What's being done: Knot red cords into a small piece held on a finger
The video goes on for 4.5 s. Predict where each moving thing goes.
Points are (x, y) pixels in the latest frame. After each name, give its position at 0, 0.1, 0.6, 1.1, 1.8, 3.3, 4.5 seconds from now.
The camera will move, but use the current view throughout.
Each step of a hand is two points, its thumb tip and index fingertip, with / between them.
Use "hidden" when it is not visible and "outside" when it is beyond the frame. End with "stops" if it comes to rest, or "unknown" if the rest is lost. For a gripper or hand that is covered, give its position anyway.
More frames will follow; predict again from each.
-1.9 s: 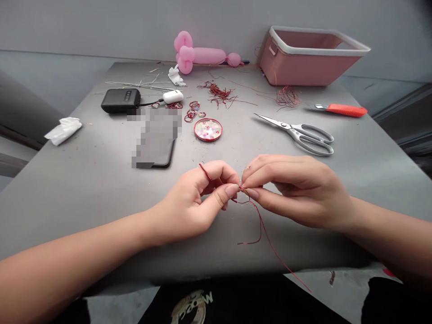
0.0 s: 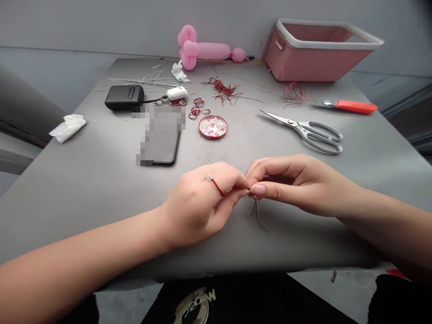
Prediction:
red cord piece with loose ends: (252, 194) (250, 195) (252, 192) (251, 183) (253, 184) (249, 184) (250, 192)
left hand: (240, 190)/(247, 197) (242, 190)/(245, 195) (259, 192)/(241, 182) (260, 198)/(246, 187) (261, 185)/(242, 178) (242, 187)/(244, 193) (247, 190)/(247, 196)
right hand: (249, 197)/(249, 199) (250, 201)/(250, 203) (250, 196)/(251, 196) (253, 181)/(255, 190) (253, 184)/(251, 188) (253, 187)/(255, 193) (249, 196)/(253, 196)

